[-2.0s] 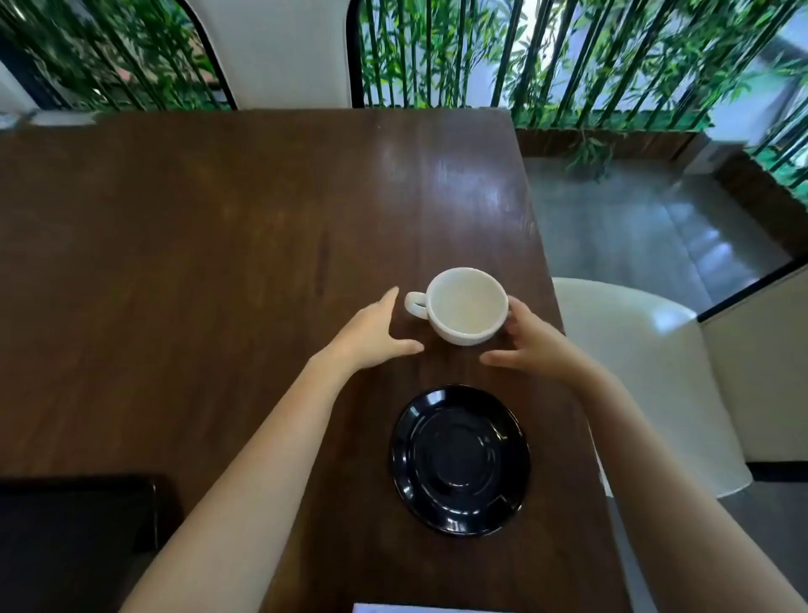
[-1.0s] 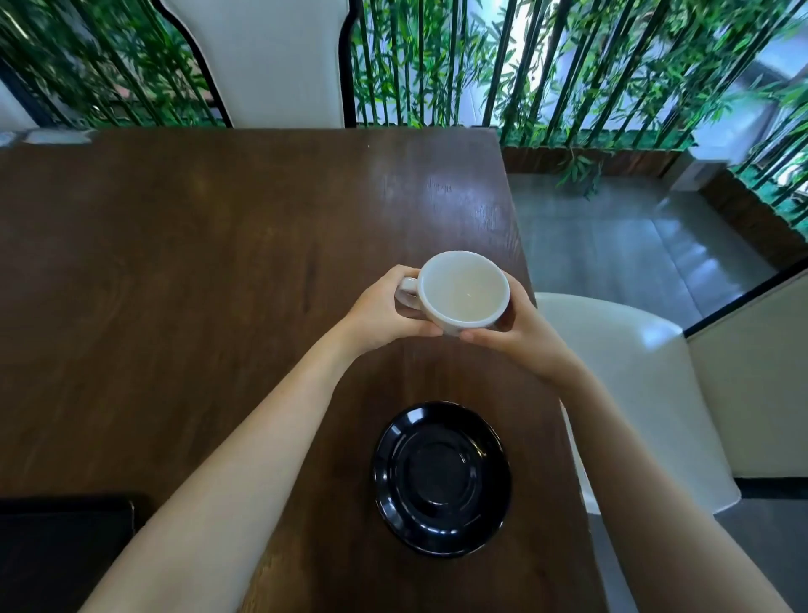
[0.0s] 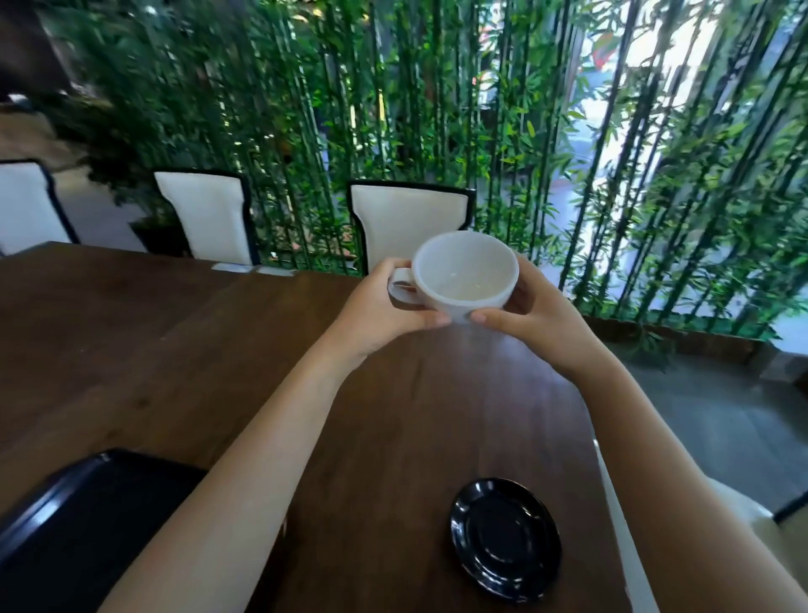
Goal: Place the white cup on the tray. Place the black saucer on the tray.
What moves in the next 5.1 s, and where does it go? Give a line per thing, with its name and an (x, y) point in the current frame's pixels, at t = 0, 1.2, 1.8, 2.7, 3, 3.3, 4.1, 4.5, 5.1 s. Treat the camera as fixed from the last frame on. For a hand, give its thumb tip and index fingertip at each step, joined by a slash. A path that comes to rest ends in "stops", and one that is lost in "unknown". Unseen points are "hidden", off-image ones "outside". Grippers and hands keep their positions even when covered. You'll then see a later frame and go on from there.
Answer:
white cup: (463, 274) (78, 480) (101, 496) (117, 491) stops
left hand: (448, 319)/(423, 273) (52, 526)/(34, 483) (77, 539)/(63, 501) (55, 547)/(71, 482) (49, 516)/(85, 447) (140, 468)/(175, 409) (458, 480)/(467, 439) (481, 508)/(481, 467) (457, 531)/(472, 496)
right hand: (472, 319)/(478, 252) (64, 525)/(96, 452) (91, 537)/(114, 472) (150, 511)/(171, 460) (171, 493)/(191, 449) (233, 457)/(256, 413) (544, 510)/(547, 469) (540, 548)/(551, 509) (539, 563)/(538, 504)

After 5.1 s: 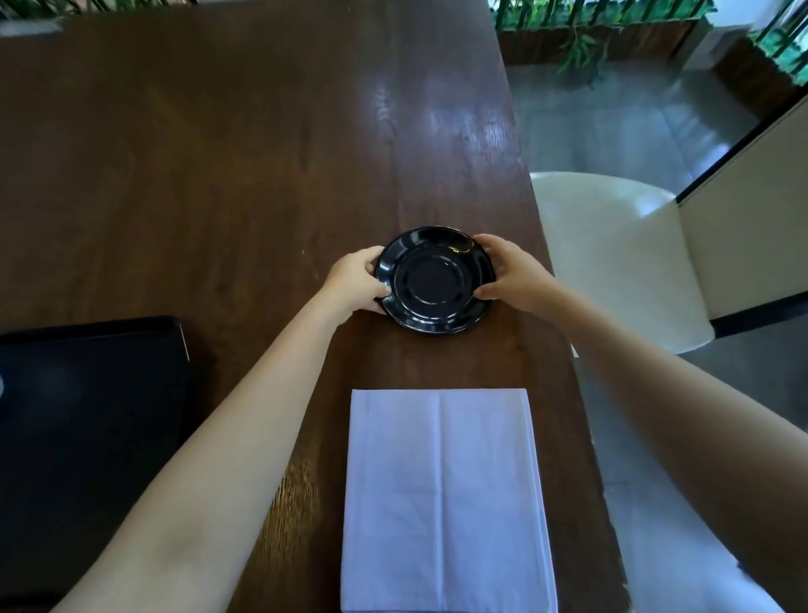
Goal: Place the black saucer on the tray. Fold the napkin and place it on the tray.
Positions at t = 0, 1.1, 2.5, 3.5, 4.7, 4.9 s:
black saucer: (434, 279) (114, 253) (71, 408) stops
left hand: (387, 294)/(397, 256) (56, 298)/(53, 233) (28, 451)/(23, 408) (3, 398)/(8, 374) (514, 554)/(474, 503) (539, 581)/(491, 515)
right hand: (474, 296)/(470, 242) (205, 239)/(147, 181) (141, 371)/(105, 340) (134, 371)/(126, 315) (531, 432)/(518, 395) (546, 453)/(531, 416)

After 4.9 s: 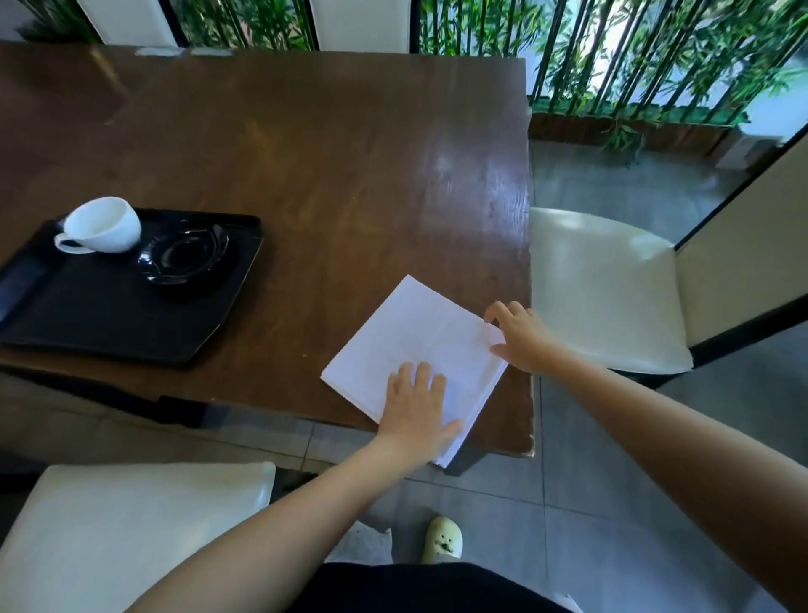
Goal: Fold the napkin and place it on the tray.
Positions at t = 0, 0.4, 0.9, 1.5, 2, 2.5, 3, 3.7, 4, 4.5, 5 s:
white cloth napkin: (417, 360) (423, 364) (418, 342) (412, 350) (406, 354) (418, 352) (423, 345) (388, 351) (404, 350) (401, 352) (409, 361)
left hand: (467, 416)/(442, 373) (400, 454)/(413, 436) (366, 351)/(373, 339) (348, 319)/(353, 315) (380, 328)/(369, 302) (384, 336)/(376, 306) (400, 353)/(413, 327) (366, 293)/(368, 294) (350, 331)/(362, 323) (389, 328)/(399, 304) (383, 324)/(383, 303)
right hand: (495, 347)/(490, 321) (491, 411)/(502, 384) (485, 359)/(486, 361) (465, 303)/(466, 297) (402, 335)/(404, 304) (463, 320)/(492, 303) (477, 335)/(487, 338) (382, 339)/(384, 332) (376, 391)/(378, 372) (379, 339)/(405, 315) (396, 362)/(426, 334)

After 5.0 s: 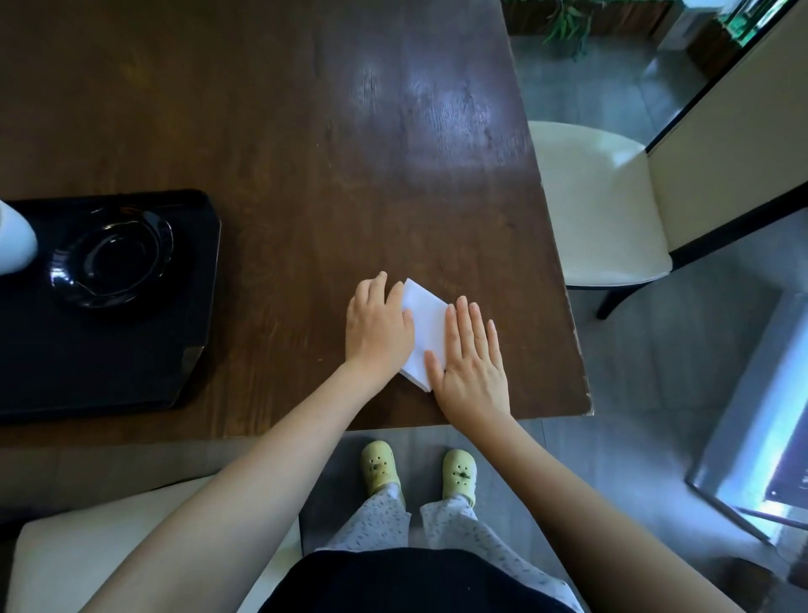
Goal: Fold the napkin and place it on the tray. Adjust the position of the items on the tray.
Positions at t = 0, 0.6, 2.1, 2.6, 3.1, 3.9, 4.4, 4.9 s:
white cloth napkin: (425, 331) (440, 303) outside outside outside outside outside outside
left hand: (403, 304)/(395, 278) (431, 257)/(415, 271) outside outside outside (1, 351)/outside (33, 278)/(10, 260) (57, 275)/(58, 255)
right hand: (432, 347)/(456, 307) (447, 309)/(471, 273) outside outside (2, 333)/(43, 341) (62, 383)/(56, 399) (110, 244)/(130, 229) (142, 239)/(162, 209)

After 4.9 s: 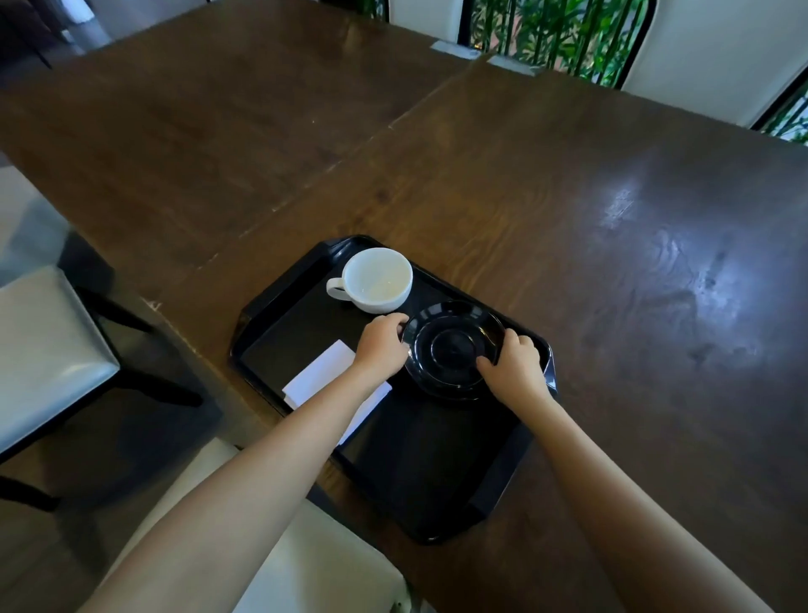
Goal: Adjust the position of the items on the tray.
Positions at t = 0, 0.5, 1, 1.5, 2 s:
left hand: (404, 342)/(411, 324) (340, 295)/(338, 286) (348, 276)/(346, 263) (359, 380)/(330, 336) (370, 397)/(338, 351)
right hand: (479, 357)/(503, 335) (409, 269)/(406, 252) (408, 277)/(410, 256) (446, 370)/(494, 299) (437, 401)/(491, 328)

